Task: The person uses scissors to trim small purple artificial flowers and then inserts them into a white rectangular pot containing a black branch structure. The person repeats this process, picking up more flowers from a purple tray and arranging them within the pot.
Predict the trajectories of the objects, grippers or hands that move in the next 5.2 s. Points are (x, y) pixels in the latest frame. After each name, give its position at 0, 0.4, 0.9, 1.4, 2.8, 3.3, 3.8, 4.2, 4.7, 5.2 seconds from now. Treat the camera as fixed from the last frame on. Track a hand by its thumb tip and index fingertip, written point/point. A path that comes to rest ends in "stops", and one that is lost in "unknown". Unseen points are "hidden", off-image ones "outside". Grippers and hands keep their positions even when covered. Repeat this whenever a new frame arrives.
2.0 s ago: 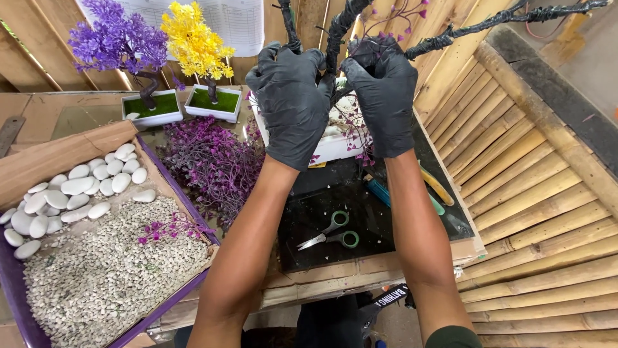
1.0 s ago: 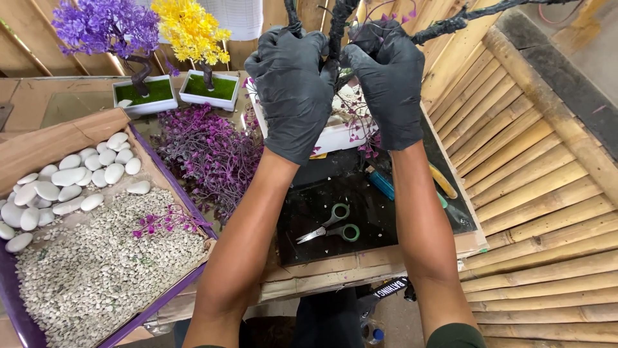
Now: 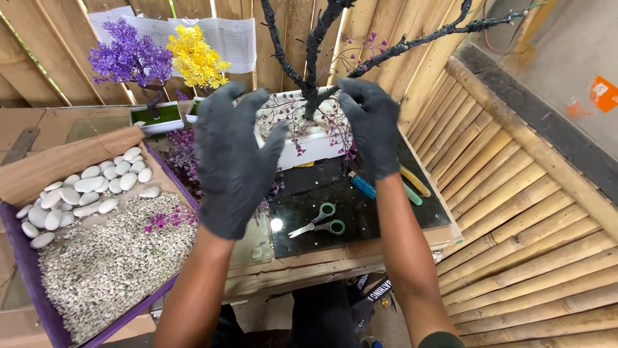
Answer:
thin purple flower sprig: (363, 50) (348, 47) (350, 52) (349, 52) (375, 35) (320, 179) (338, 179) (319, 179) (377, 137) (376, 55)
left hand: (284, 124)/(264, 96) (260, 184)/(242, 158) (264, 212)/(249, 184) (265, 232)/(251, 208) (256, 269)/(255, 254) (303, 234)/(303, 220) (311, 224)/(312, 225) (304, 205)/(302, 197) (337, 188)/(336, 184) (307, 105)/(285, 89)
right hand: (341, 93)/(339, 78) (320, 90)/(326, 67) (321, 89)/(324, 71) (330, 96)/(329, 90) (336, 89)/(334, 65) (302, 215)/(325, 211) (315, 219)/(332, 215) (342, 200)/(348, 184) (330, 173)/(336, 162) (341, 91)/(340, 86)

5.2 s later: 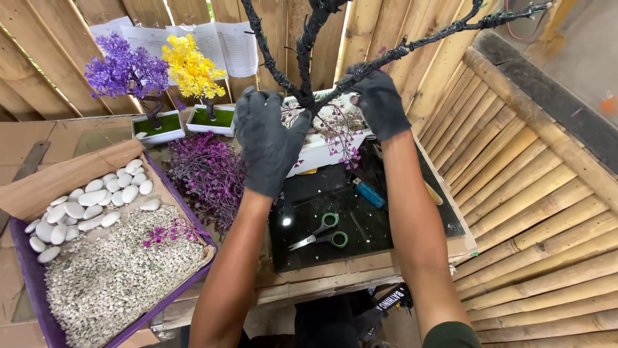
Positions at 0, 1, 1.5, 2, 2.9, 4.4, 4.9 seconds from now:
thin purple flower sprig: (380, 56) (353, 50) (351, 49) (345, 48) (344, 49) (325, 91) (325, 91)
left hand: (304, 116)/(279, 100) (311, 101)/(288, 102) (314, 98)/(292, 96) (315, 104)/(292, 101) (311, 108)/(291, 106) (297, 107)/(272, 88) (275, 107)/(261, 91)
right hand: (343, 96)/(342, 91) (331, 77)/(330, 71) (330, 82)/(327, 71) (331, 82)/(329, 66) (322, 91)/(322, 68) (360, 100)/(361, 102) (352, 116)/(351, 109)

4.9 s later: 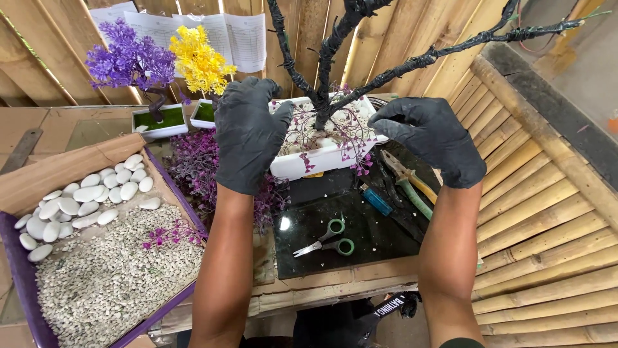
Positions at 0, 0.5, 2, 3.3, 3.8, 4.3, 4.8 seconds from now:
bright magenta flower sprig: (172, 235) (172, 235) (181, 234) (353, 210) stops
tangled bunch of purple flowers: (201, 172) (201, 172) (201, 172) (201, 172) (201, 172) (231, 179) (232, 186)
left hand: (289, 107)/(275, 90) (302, 100)/(251, 66) (193, 237)/(199, 226) (265, 217)/(253, 213) (282, 207)/(262, 205) (241, 174)/(240, 163) (217, 187)/(217, 174)
right hand: (372, 123)/(371, 115) (375, 119)/(373, 110) (335, 236)/(330, 228) (350, 224)/(349, 218) (343, 226)/(343, 220) stops

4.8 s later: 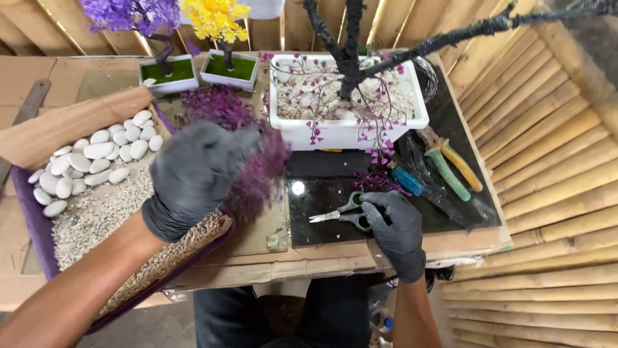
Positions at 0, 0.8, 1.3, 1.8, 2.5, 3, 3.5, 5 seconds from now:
tangled bunch of purple flowers: (241, 153) (234, 168) (209, 183) stops
purple flower sprig with dark stems: hidden (233, 130) (180, 103) (216, 143) (142, 192) (161, 182) (173, 184) (288, 195)
left hand: (225, 153)/(225, 139) (230, 123)/(243, 111) (153, 93)/(154, 76) (198, 130)/(210, 117) (127, 194)/(112, 178) (144, 187)/(146, 170) (167, 177)/(161, 174) (278, 192)/(275, 183)
right hand: (363, 200)/(362, 192) (262, 210)/(243, 182) (276, 223)/(261, 201) (261, 183)/(256, 174) (269, 157)/(270, 156) (270, 181)/(278, 158) (284, 195)/(283, 182) (388, 161)/(387, 161)

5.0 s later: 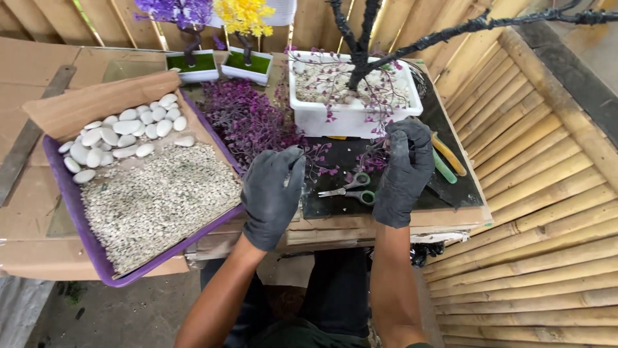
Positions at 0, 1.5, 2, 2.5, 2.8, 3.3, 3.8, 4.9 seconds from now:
purple flower sprig with dark stems: (311, 159) (342, 170) (349, 177) (346, 196) (333, 188) (326, 189) (317, 202) (294, 28)
left hand: (302, 156)/(300, 148) (300, 181)/(312, 168) (324, 199)/(332, 164) (347, 214)/(337, 179) (302, 196)/(332, 187) (330, 198)/(323, 177) (331, 184)/(328, 176) (298, 45)/(282, 29)
right hand: (398, 128)/(398, 128) (362, 157)/(370, 147) (369, 173)/(372, 169) (377, 184)/(374, 179) (369, 184)/(370, 181) (352, 191)/(356, 186) (357, 189)/(363, 186) (378, 165)/(375, 159)

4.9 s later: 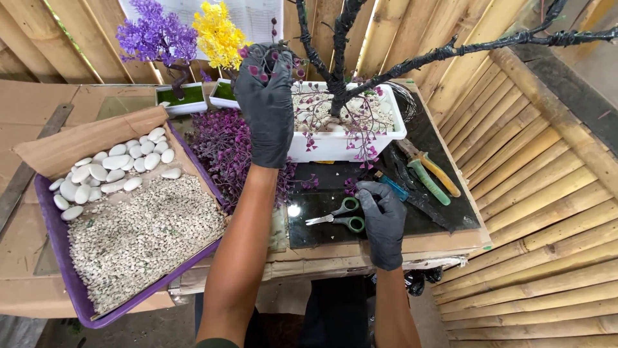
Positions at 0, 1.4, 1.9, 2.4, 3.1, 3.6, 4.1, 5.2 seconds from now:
purple flower sprig with dark stems: (270, 64) (272, 76) (274, 79) (279, 82) (286, 86) (286, 87) (274, 88) (283, 85)
left hand: (275, 79)/(259, 65) (282, 86)/(271, 67) (270, 81)/(270, 65) (293, 84)/(276, 66) (292, 88)/(279, 66) (295, 83)/(286, 66) (286, 92)/(283, 77) (287, 83)/(276, 69)

